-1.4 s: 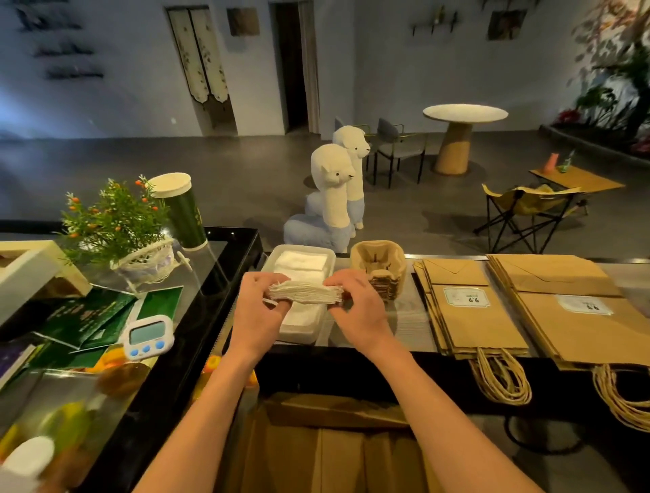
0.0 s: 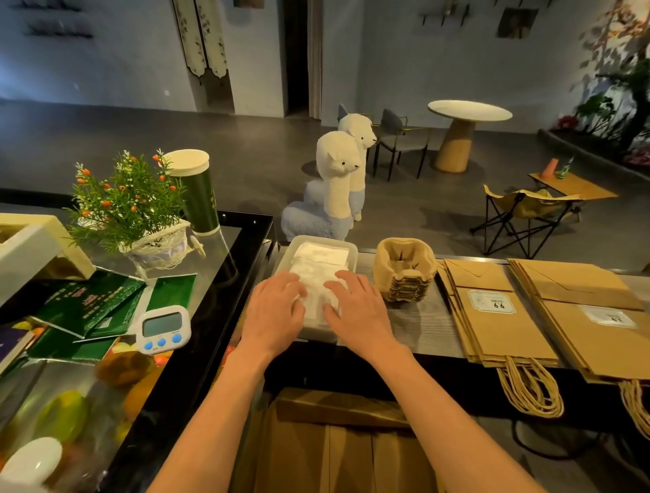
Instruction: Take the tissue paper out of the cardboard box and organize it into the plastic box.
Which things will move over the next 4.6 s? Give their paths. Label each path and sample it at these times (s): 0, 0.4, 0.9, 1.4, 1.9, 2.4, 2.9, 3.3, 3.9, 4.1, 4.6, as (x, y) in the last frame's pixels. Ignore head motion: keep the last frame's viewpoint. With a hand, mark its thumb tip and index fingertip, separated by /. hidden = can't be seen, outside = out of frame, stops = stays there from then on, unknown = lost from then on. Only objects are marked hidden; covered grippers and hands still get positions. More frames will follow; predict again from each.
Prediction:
left hand: (299, 298)/(306, 293) (309, 263)/(316, 249) (325, 261)/(324, 242) (321, 274)/(318, 253) (375, 239)/(368, 223) (398, 249)/(380, 229) (389, 253)/(381, 238) (338, 262)/(332, 244) (329, 287)/(319, 260) (361, 256)/(355, 238) (392, 267)/(380, 250)
right hand: (326, 298)/(324, 286) (330, 273)/(331, 254) (333, 276)/(329, 255) (329, 281)/(332, 274) (403, 241)/(405, 226) (425, 246)/(426, 234) (421, 255)/(423, 240) (351, 274)/(350, 254) (336, 295)/(329, 271) (382, 267)/(381, 249) (427, 266)/(434, 244)

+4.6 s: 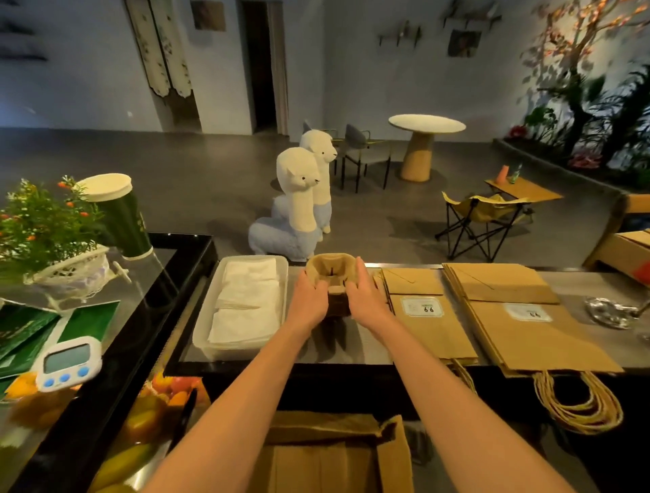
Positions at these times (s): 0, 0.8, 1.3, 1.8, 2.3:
left hand: (321, 280)/(311, 264) (411, 315)/(400, 288) (439, 306)/(438, 293) (506, 318)/(477, 291) (499, 318)/(479, 291)
right hand: (350, 276)/(360, 254) (436, 318)/(432, 292) (449, 304)/(443, 293) (514, 316)/(536, 304) (536, 311)/(546, 306)

